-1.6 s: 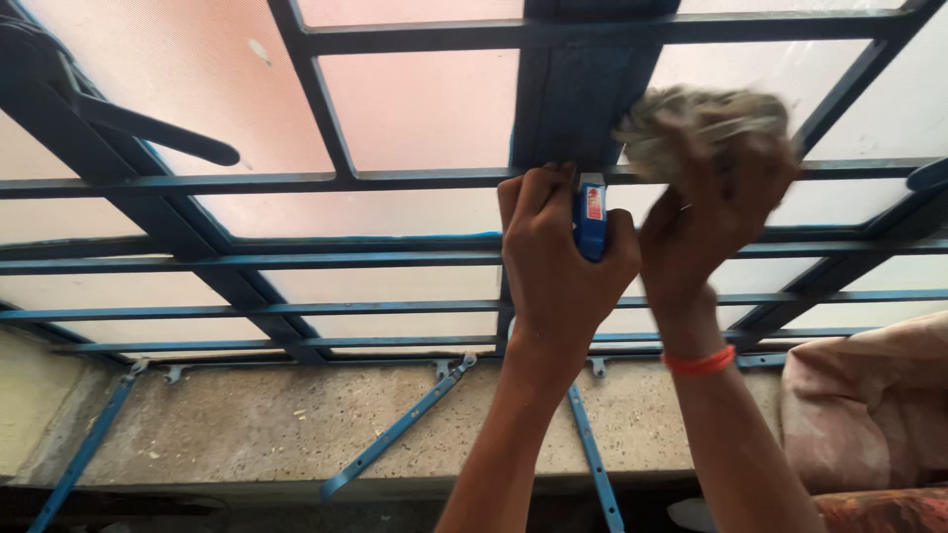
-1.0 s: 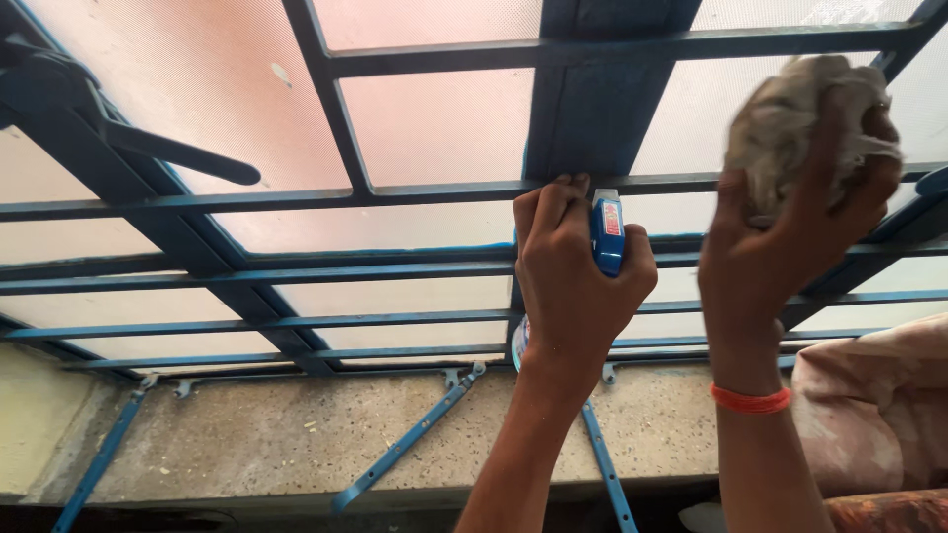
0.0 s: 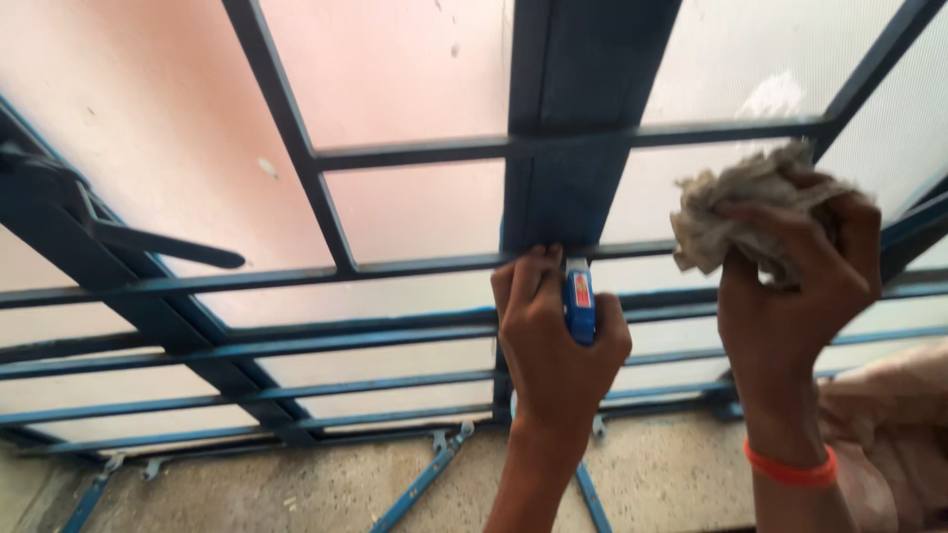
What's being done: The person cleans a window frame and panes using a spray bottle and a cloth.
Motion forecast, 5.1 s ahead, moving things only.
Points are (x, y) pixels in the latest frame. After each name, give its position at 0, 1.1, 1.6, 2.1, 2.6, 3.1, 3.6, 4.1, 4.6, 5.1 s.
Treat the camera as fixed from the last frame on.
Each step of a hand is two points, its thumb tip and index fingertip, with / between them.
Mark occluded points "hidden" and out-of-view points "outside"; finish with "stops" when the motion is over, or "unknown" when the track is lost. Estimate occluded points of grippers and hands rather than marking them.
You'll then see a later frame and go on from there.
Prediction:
blue spray bottle: (579, 302) (583, 301) (630, 297) (622, 293) (624, 297) (629, 299) (626, 294) (630, 293) (631, 297) (627, 300)
crumpled beige cloth: (758, 207) (766, 192) (683, 219) (703, 221) (768, 203) (710, 220) (756, 206) (709, 218) (713, 224) (756, 211)
left hand: (590, 298)/(560, 261) (596, 296)/(567, 281) (643, 291)/(632, 266) (639, 293)/(613, 254) (640, 296)/(614, 253) (639, 292)/(623, 260) (635, 293)/(615, 252) (644, 289)/(624, 256) (645, 297)/(628, 264) (638, 299)/(617, 255)
right hand: (726, 230)/(715, 209) (712, 227)/(736, 189) (647, 250)/(675, 197) (673, 252)/(698, 213) (706, 227)/(739, 192) (676, 254)/(693, 214) (692, 232)/(733, 200) (657, 249)/(668, 233) (698, 263)/(702, 227) (709, 243)/(716, 215)

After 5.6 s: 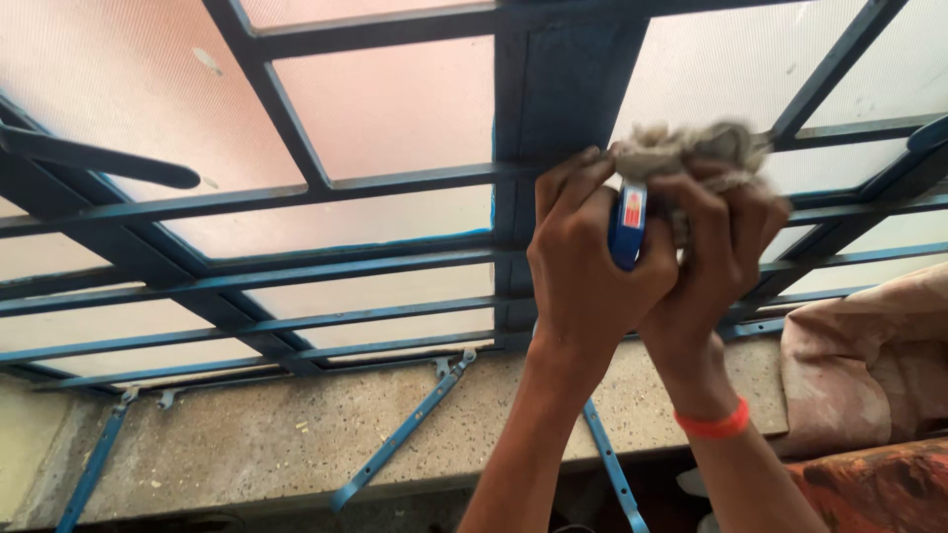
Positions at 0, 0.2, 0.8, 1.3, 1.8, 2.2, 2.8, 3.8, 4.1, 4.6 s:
blue spray bottle: (630, 225) (627, 246) (564, 286) (558, 281) (547, 283) (556, 292) (537, 282) (529, 288) (531, 284) (445, 296)
crumpled beige cloth: (693, 166) (710, 185) (723, 204) (749, 205) (890, 188) (879, 187) (670, 200) (619, 247) (731, 215) (547, 245)
left hand: (647, 223)/(627, 189) (633, 246)/(623, 251) (576, 282)/(560, 272) (570, 279)/(549, 271) (562, 280)/(546, 274) (570, 288)/(560, 283) (551, 277)/(518, 254) (546, 277)/(521, 261) (542, 277)/(520, 255) (455, 288)/(447, 281)
right hand: (645, 217)/(662, 194) (680, 214)/(690, 200) (692, 216)/(714, 197) (713, 218)/(726, 201) (840, 193)/(884, 176) (830, 190)/(861, 166) (651, 221)/(667, 207) (625, 271)/(598, 258) (696, 239)/(712, 216) (526, 280)/(499, 263)

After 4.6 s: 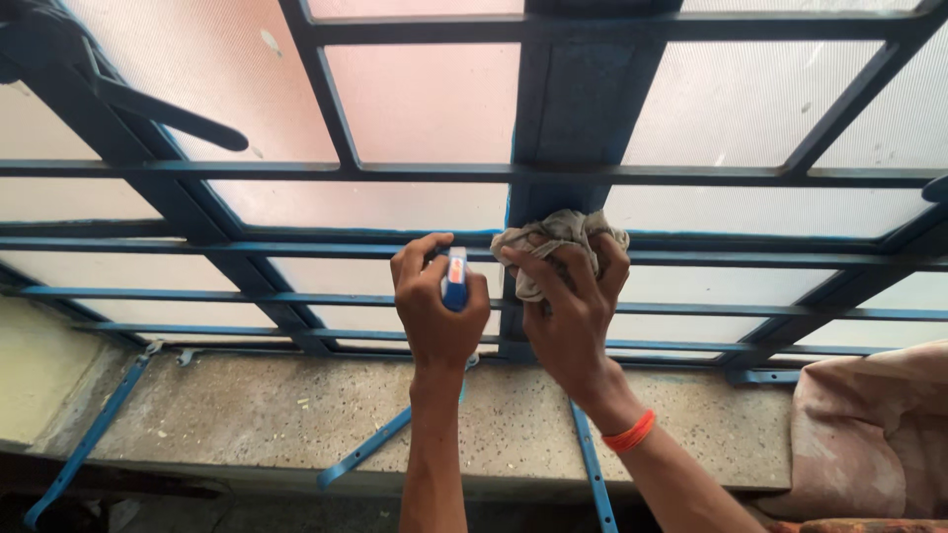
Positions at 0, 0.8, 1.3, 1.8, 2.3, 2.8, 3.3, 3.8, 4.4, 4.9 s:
blue spray bottle: (456, 280) (381, 271) (488, 272) (620, 291) (590, 292) (389, 277) (323, 266) (295, 262) stops
crumpled beige cloth: (560, 247) (484, 234) (561, 238) (903, 260) (657, 259) (511, 240) (495, 229) (364, 221) (401, 285) (452, 294)
left hand: (467, 274)/(461, 267) (392, 265)/(390, 245) (502, 267)/(493, 250) (630, 290)/(620, 267) (608, 285)/(599, 267) (398, 269)/(382, 239) (332, 252)/(322, 231) (310, 247)/(296, 235) (305, 252)/(298, 250) (304, 255)/(299, 248)
right hand: (535, 278)/(511, 255) (479, 263)/(452, 244) (529, 271)/(524, 248) (858, 279)/(891, 249) (637, 273)/(679, 238) (483, 269)/(457, 238) (465, 260)/(446, 232) (343, 264)/(301, 229) (371, 298)/(349, 287) (446, 330)/(422, 294)

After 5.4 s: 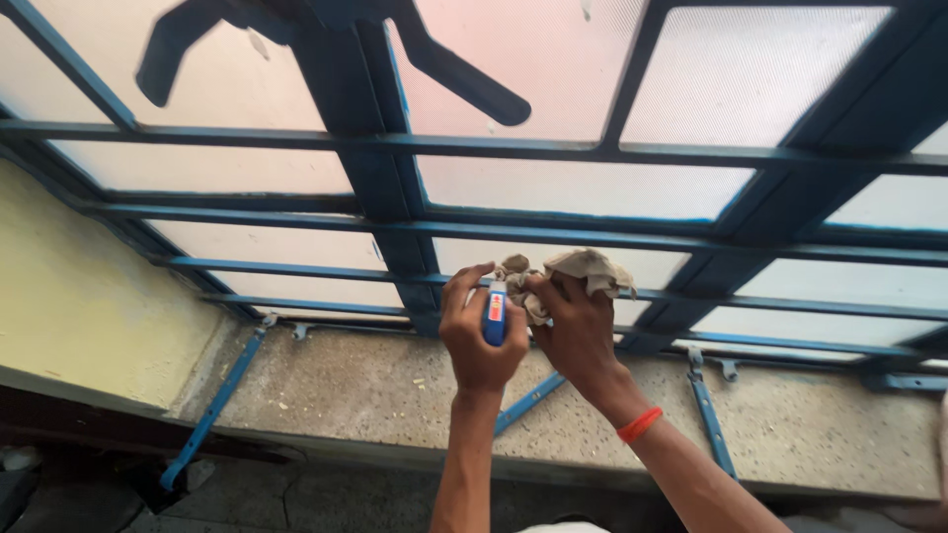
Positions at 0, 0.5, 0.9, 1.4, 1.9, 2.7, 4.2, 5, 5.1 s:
blue spray bottle: (495, 315) (433, 317) stops
crumpled beige cloth: (563, 278) (633, 288) (511, 286) (521, 285) (622, 289) (624, 302) (561, 296) (564, 303) (611, 304)
left hand: (505, 306)/(501, 290) (439, 310)/(435, 289) (442, 314)/(432, 286) (435, 318)/(428, 285) stops
right hand: (528, 315)/(527, 284) (601, 302)/(620, 276) (481, 307)/(465, 286) (489, 292)/(472, 271) (589, 303)/(582, 283) (583, 303)/(586, 287) (540, 299)/(522, 282) (543, 309)/(529, 292) (578, 309)/(574, 293)

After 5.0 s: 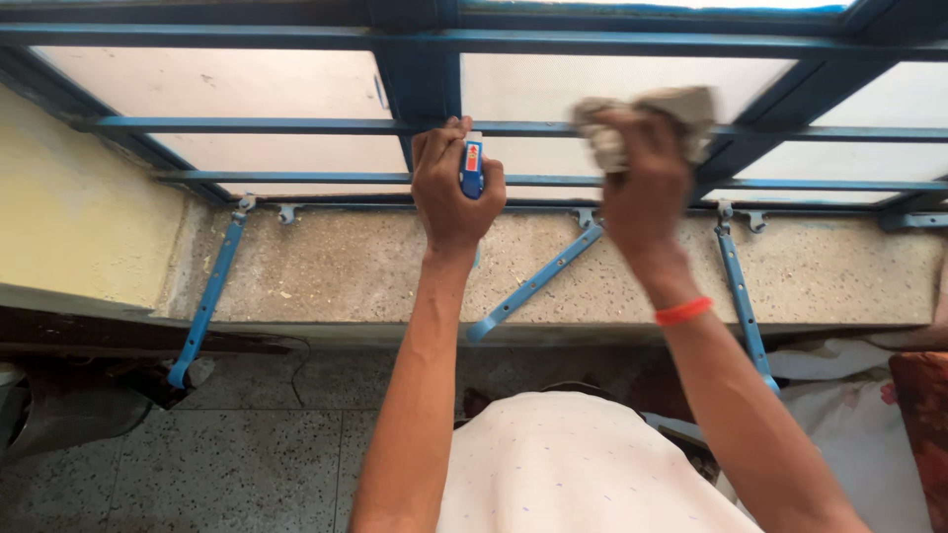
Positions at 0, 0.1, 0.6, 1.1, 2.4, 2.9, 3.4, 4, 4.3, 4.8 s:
blue spray bottle: (472, 166) (473, 164) (479, 168) (481, 164) (409, 156) (393, 149) stops
crumpled beige cloth: (646, 126) (709, 120) (595, 122) (599, 121) (684, 122) (690, 109) (620, 105) (522, 101) (573, 116) (698, 60)
left hand: (481, 161)/(470, 125) (481, 160)/(470, 123) (489, 162)/(473, 148) (493, 156)/(477, 147) (421, 150)/(411, 148) (408, 141)/(389, 117) (409, 144)/(392, 121) (408, 139)/(393, 119) (411, 143)/(395, 125) (411, 136)/(397, 115)
right hand: (613, 139)/(603, 114) (659, 134)/(662, 110) (562, 141)/(554, 113) (550, 147)/(552, 111) (619, 139)/(646, 106) (662, 92)/(742, 76) (579, 112)/(677, 59) (512, 99)/(539, 73) (573, 125)/(577, 88) (617, 76)/(721, 63)

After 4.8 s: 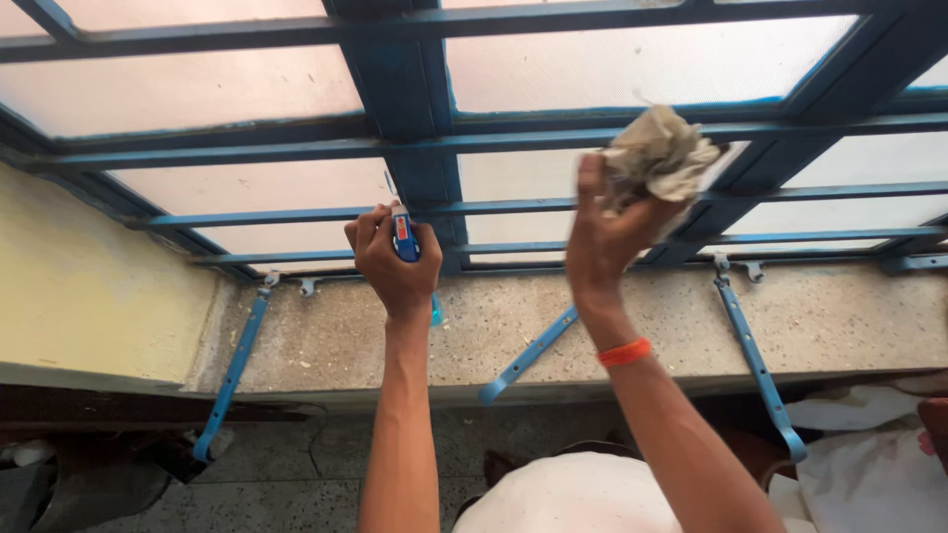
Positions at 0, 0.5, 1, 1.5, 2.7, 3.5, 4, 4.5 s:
blue spray bottle: (403, 235) (407, 238) (404, 238) (412, 232) (453, 236) (459, 236) stops
crumpled beige cloth: (658, 155) (673, 180) (585, 184) (609, 207) (625, 204) (707, 189) (525, 197) (714, 189)
left hand: (414, 224)/(401, 206) (421, 229)/(405, 205) (418, 225)/(402, 208) (423, 223)/(406, 204) (464, 227)/(458, 222) (471, 228)/(464, 212) stops
right hand: (590, 170)/(678, 157) (656, 178)/(656, 162) (557, 202)/(613, 164) (608, 217)/(617, 193) (605, 202)/(645, 170) (686, 180)/(746, 177) (496, 206)/(516, 177) (692, 191)/(735, 174)

